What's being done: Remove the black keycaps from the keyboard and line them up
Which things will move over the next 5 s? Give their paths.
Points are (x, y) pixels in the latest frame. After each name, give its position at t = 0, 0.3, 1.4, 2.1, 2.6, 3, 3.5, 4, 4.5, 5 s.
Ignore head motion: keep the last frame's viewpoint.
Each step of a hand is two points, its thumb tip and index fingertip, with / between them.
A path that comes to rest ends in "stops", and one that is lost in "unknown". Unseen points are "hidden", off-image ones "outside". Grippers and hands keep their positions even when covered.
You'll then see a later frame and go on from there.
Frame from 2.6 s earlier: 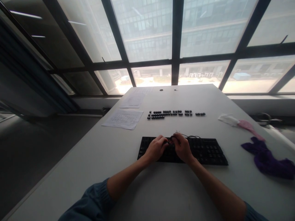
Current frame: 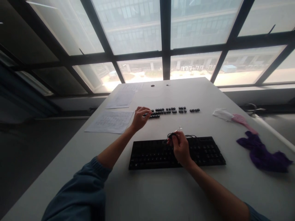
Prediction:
keycap puller: (173, 136) (170, 139) (172, 141) (175, 137) (175, 136) (175, 136) (180, 135) (171, 145) (176, 141) (178, 139)
black keycap: hidden hidden (167, 146) (159, 117) (161, 115) stops
left hand: (151, 113)/(152, 114) (157, 134)/(158, 136) (168, 150)/(167, 144) (160, 118)/(160, 115) (162, 116)/(163, 115) (161, 117)/(162, 115) (161, 126)/(163, 125) (164, 147)/(169, 145) (170, 149)/(171, 148) (171, 151)/(174, 150)
right hand: (174, 136)/(173, 136) (171, 139)/(169, 140) (172, 141)/(172, 142) (175, 137)/(175, 138) (174, 137)/(174, 138) (174, 137)/(174, 138) (179, 136)/(178, 136) (172, 147)/(169, 149) (177, 142)/(176, 143) (177, 140)/(177, 140)

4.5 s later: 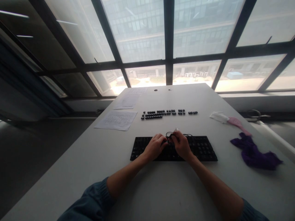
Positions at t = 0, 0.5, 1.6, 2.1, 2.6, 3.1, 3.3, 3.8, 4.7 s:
keycap puller: (172, 136) (173, 135) (174, 132) (177, 131) (171, 135) (172, 137) (175, 136) (173, 137) (174, 135)
black keycap: hidden (168, 140) (164, 115) stops
left hand: (167, 144)/(168, 143) (168, 145)/(170, 144) (163, 117)/(166, 111) (159, 115)/(161, 110) (163, 143)/(167, 141) (170, 146)/(171, 143) (171, 144)/(171, 143) (170, 142)/(170, 142) (170, 145)/(173, 143)
right hand: (172, 137)/(172, 138) (173, 135)/(173, 135) (174, 133)/(173, 134) (176, 132)/(176, 132) (172, 137)/(171, 138) (174, 138)/(172, 139) (175, 136)/(175, 137) (174, 138)/(172, 139) (175, 136)/(174, 137)

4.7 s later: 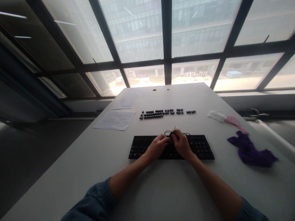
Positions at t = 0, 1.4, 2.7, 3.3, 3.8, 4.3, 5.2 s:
keycap puller: (172, 134) (173, 132) (172, 138) (177, 135) (179, 133) (179, 131) (183, 130)
black keycap: (168, 139) (164, 115) stops
black keycap: hidden hidden hidden hidden (173, 138) (168, 113) hidden
left hand: (168, 144)/(171, 142) (164, 116)/(166, 113) (167, 145)/(169, 142) (171, 143)/(173, 141) (172, 143)/(173, 141) (168, 115)/(169, 114) (165, 116)/(166, 115)
right hand: (173, 135)/(172, 136) (173, 133)/(172, 134) (173, 138)/(170, 139) (177, 135)/(177, 137) (179, 132)/(178, 133) (179, 131)/(179, 132) (183, 129)/(182, 130)

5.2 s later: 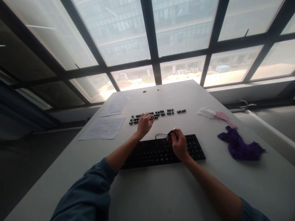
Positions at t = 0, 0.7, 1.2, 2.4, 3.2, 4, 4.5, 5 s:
keycap puller: (171, 133) (167, 141) (169, 139) (171, 135) (171, 135) (180, 133) stops
black keycap: hidden hidden (165, 144) (159, 128) (158, 115) stops
black keycap: hidden hidden hidden hidden hidden hidden (168, 140) (164, 114)
left hand: (154, 120)/(155, 118) (166, 150)/(166, 148) (165, 147)/(166, 145) (159, 131)/(160, 129) (160, 118)/(159, 115) (172, 148)/(172, 147) (167, 140)/(168, 140) (164, 116)/(164, 115)
right hand: (172, 133)/(171, 134) (168, 142)/(166, 143) (169, 139)/(169, 141) (171, 135)/(171, 136) (170, 135)/(170, 136) (180, 130)/(181, 131) stops

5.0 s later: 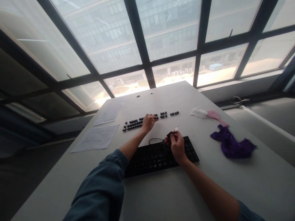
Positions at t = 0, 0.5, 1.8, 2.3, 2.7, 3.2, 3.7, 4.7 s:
keycap puller: (171, 134) (170, 134) (178, 130) (183, 133) (182, 133) (170, 139) (168, 145) (171, 139)
left hand: (157, 120)/(157, 119) (152, 117)/(153, 117) (157, 126)/(159, 126) (170, 153)/(170, 150) (169, 152)/(171, 151) (170, 154)/(167, 144) (168, 152)/(169, 151) (168, 151)/(170, 148)
right hand: (171, 133)/(171, 134) (170, 133)/(171, 134) (178, 128)/(179, 129) (182, 132)/(183, 132) (182, 132)/(183, 132) (170, 140)/(169, 141) (169, 145)/(167, 146) (171, 140)/(171, 141)

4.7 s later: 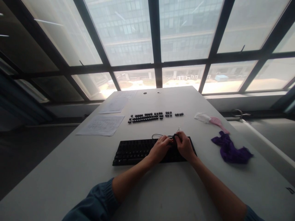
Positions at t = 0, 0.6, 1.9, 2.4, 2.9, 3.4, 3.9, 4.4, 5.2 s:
black keycap: (172, 141) (166, 123) (166, 118) stops
left hand: (171, 146)/(174, 144) (167, 124)/(168, 122) (169, 131)/(170, 132) (169, 143)/(171, 143) (173, 148)/(172, 146) stops
right hand: (176, 136)/(176, 137) (178, 133)/(177, 135) (179, 133)/(179, 134) (176, 139)/(174, 140) stops

